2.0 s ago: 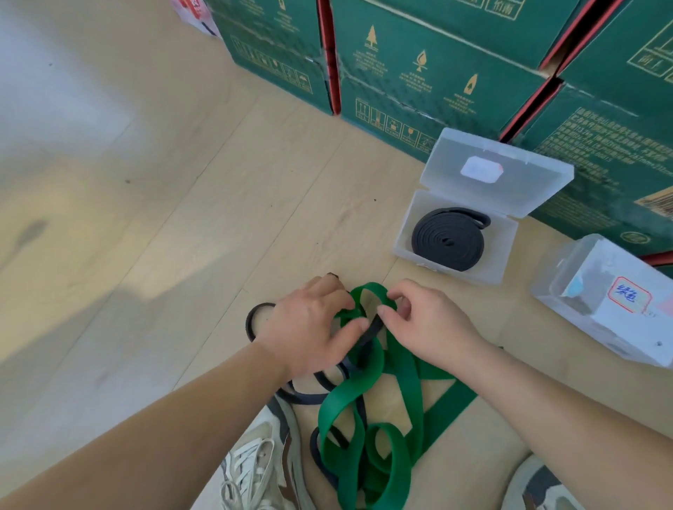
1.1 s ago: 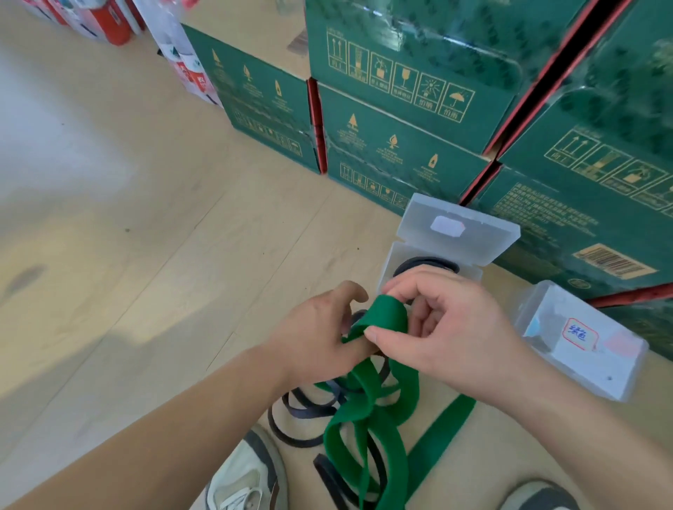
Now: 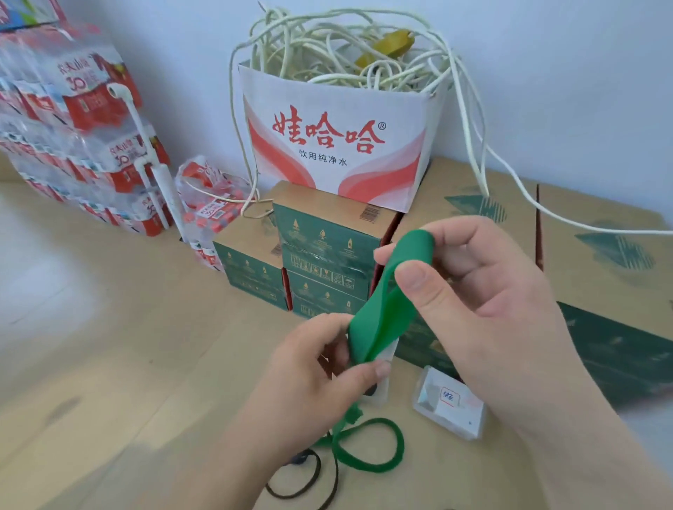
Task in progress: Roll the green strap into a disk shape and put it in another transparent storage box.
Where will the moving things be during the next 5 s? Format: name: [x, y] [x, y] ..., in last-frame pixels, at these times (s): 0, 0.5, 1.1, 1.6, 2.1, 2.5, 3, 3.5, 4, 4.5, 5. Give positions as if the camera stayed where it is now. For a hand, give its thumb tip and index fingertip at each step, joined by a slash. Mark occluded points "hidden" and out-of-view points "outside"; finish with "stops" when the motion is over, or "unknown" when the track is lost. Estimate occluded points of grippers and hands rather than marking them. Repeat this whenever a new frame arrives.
green strap: [379, 321] [348, 355] [348, 380] [377, 347] [346, 332] [376, 356] [363, 382] [364, 355] [383, 365] [371, 379] [383, 353]
left hand: [384, 363]/[372, 344] [351, 352]/[344, 291] [373, 402]/[339, 361] [356, 371]/[337, 356] [328, 340]/[315, 322] [350, 339]/[351, 327] [360, 344]/[349, 320] [372, 374]/[345, 354] [377, 360]/[379, 344] [391, 391]/[361, 345] [371, 368]/[357, 353]
right hand: [402, 267]/[410, 256] [419, 349]/[401, 319] [358, 379]/[372, 355] [389, 349]/[419, 325] [408, 373]/[434, 341] [381, 365]/[417, 308] [369, 355]/[366, 322] [393, 343]/[388, 312] [381, 376]/[414, 361] [389, 354]/[397, 346] [419, 325]/[427, 310]

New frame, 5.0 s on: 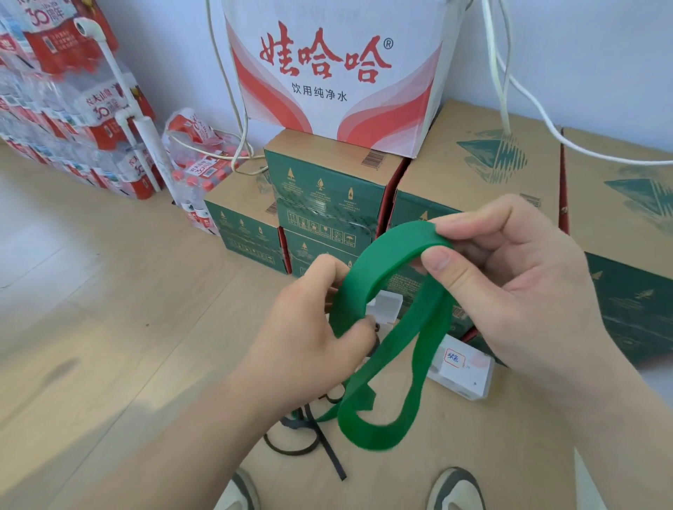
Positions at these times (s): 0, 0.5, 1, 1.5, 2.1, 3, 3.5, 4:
green strap: [389, 294] [375, 253] [363, 315] [357, 342] [365, 306] [387, 311] [376, 361] [403, 345]
left hand: [374, 316]/[358, 299] [335, 293]/[319, 256] [368, 328]/[349, 285] [375, 327]/[347, 285] [361, 318]/[350, 291] [366, 332]/[345, 307] [398, 321]/[380, 303] [372, 338]/[363, 323]
right hand: [436, 255]/[445, 238] [453, 269]/[487, 257] [389, 325]/[401, 268] [383, 301]/[376, 279] [414, 323]/[435, 291] [439, 279]/[443, 256] [383, 342]/[415, 305] [410, 295]/[437, 264]

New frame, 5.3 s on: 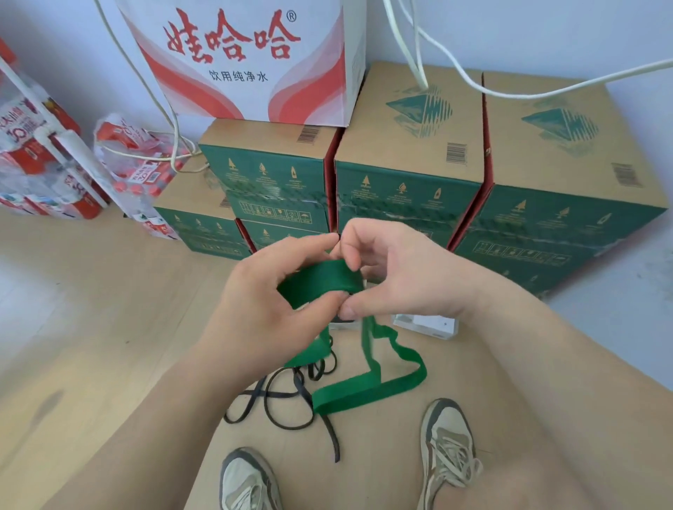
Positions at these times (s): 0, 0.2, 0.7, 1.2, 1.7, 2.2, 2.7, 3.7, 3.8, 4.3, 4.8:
green strap: [352, 315] [342, 328] [340, 311] [309, 332] [340, 300] [327, 307] [332, 302] [329, 305] [332, 304] [327, 307] [308, 314]
left hand: [342, 295]/[341, 242] [324, 284]/[303, 252] [318, 287]/[287, 266] [321, 275]/[294, 259] [302, 274]/[279, 257] [309, 277]/[293, 255] [320, 282]/[274, 249] [306, 271]/[287, 258] [309, 282]/[290, 264] [310, 292]/[294, 243] [315, 280]/[302, 245]
right hand: [344, 312]/[354, 270] [328, 297]/[333, 261] [339, 241]/[338, 229] [313, 289]/[318, 259] [341, 242]/[344, 228] [322, 268]/[304, 239] [335, 250]/[328, 232] [332, 269]/[351, 236] [341, 273]/[351, 239] [329, 270]/[324, 251] [309, 285]/[313, 258]

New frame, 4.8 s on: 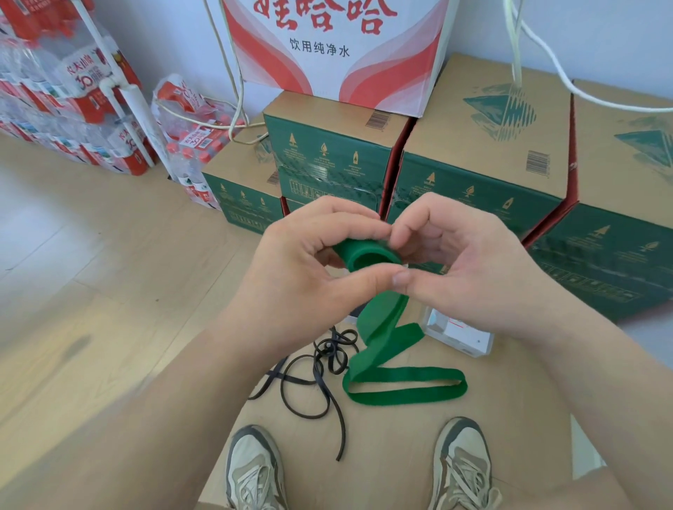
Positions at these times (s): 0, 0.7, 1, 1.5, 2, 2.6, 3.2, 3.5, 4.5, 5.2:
green strap: [384, 310] [404, 307] [412, 319] [414, 303] [417, 307] [426, 286] [413, 285] [412, 286] [391, 262] [386, 242]
left hand: [401, 274]/[391, 235] [370, 238]/[372, 229] [374, 248]/[372, 231] [354, 222]/[362, 211] [359, 220]/[358, 216] [378, 231]/[387, 211] [365, 224]/[362, 199] [365, 219]/[365, 202] [375, 257]/[372, 224] [368, 236]/[355, 229]
right hand: [386, 279]/[398, 251] [392, 250]/[399, 243] [398, 254]/[402, 249] [400, 249]/[396, 240] [391, 233]/[403, 228] [408, 219]/[421, 220] [398, 233]/[400, 235] [388, 235]/[387, 222] [398, 250]/[385, 241] [389, 252]/[394, 221]

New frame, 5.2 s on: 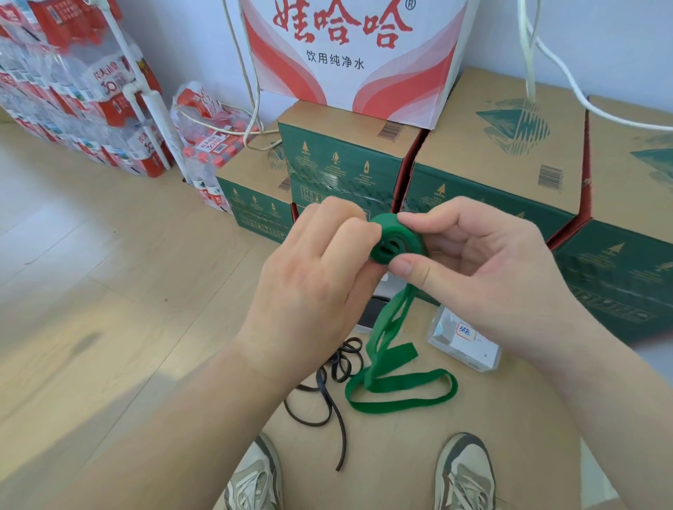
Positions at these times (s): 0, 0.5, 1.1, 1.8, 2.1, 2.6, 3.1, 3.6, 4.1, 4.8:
green strap: [394, 252] [391, 253] [385, 246] [389, 259] [390, 248] [386, 241] [396, 267] [378, 242] [378, 275] [367, 258]
left hand: [376, 245]/[364, 238] [362, 252]/[362, 230] [371, 247]/[352, 239] [382, 276]/[362, 253] [379, 269]/[373, 211] [380, 269]/[371, 223] [381, 280]/[390, 238] [376, 268]/[361, 225] [374, 293]/[373, 258] [364, 292]/[351, 248]
right hand: [396, 262]/[402, 232] [394, 252]/[389, 232] [390, 258]/[405, 229] [407, 262]/[396, 265] [384, 272]/[395, 218] [402, 270]/[396, 222] [393, 285]/[384, 252] [403, 267]/[409, 238] [392, 296]/[401, 269] [382, 274]/[375, 222]

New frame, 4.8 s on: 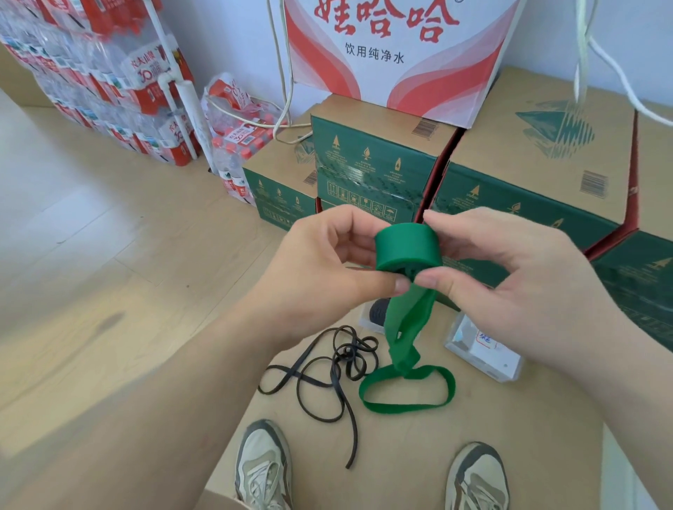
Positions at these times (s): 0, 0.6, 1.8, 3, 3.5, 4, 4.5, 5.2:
green strap: [407, 254] [413, 270] [411, 266] [432, 284] [427, 252] [415, 268] [416, 279] [408, 263]
left hand: [401, 290]/[390, 244] [407, 280]/[412, 256] [401, 279]/[410, 249] [413, 292]/[423, 264] [416, 283]/[402, 243] [399, 290]/[396, 239] [401, 287]/[410, 261] [396, 282]/[392, 247]
right hand: [424, 272]/[419, 218] [420, 291]/[411, 254] [407, 289]/[409, 247] [435, 294]/[432, 273] [438, 289]/[432, 251] [438, 287]/[428, 264] [413, 299]/[414, 270] [425, 268]/[413, 244]

